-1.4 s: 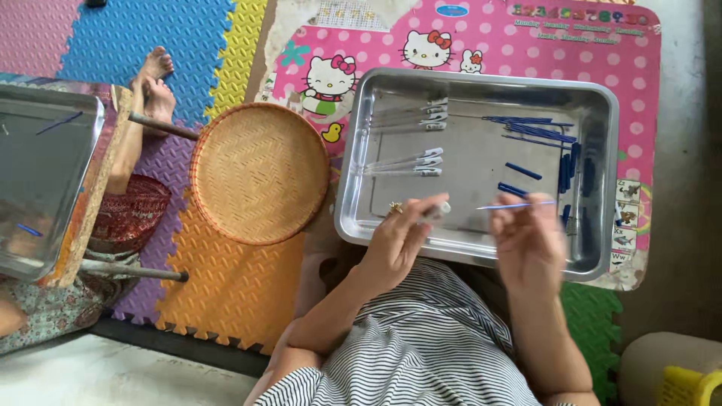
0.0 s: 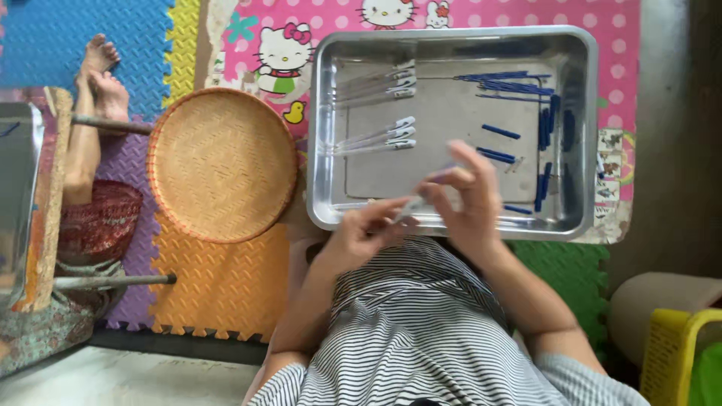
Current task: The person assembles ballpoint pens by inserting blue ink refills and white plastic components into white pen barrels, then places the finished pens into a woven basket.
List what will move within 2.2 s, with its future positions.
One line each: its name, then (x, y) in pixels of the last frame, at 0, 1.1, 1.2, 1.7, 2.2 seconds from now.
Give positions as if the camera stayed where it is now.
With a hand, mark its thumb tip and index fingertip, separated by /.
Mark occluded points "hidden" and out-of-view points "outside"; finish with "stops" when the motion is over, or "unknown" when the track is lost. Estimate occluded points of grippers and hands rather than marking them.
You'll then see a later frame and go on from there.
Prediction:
white translucent pen barrel: (405, 211) (383, 208) (381, 207) (398, 211) (409, 225)
short blue plastic pen piece: (495, 153) (497, 150) (502, 153) (425, 215) (458, 199)
left hand: (404, 230)/(413, 198) (387, 211)/(391, 181) (388, 210)/(390, 180) (405, 216)/(401, 182) (412, 241)/(417, 217)
right hand: (428, 189)/(449, 146) (518, 161)/(512, 150) (511, 164)/(507, 153) (442, 218)/(440, 207) (491, 193)/(488, 182)

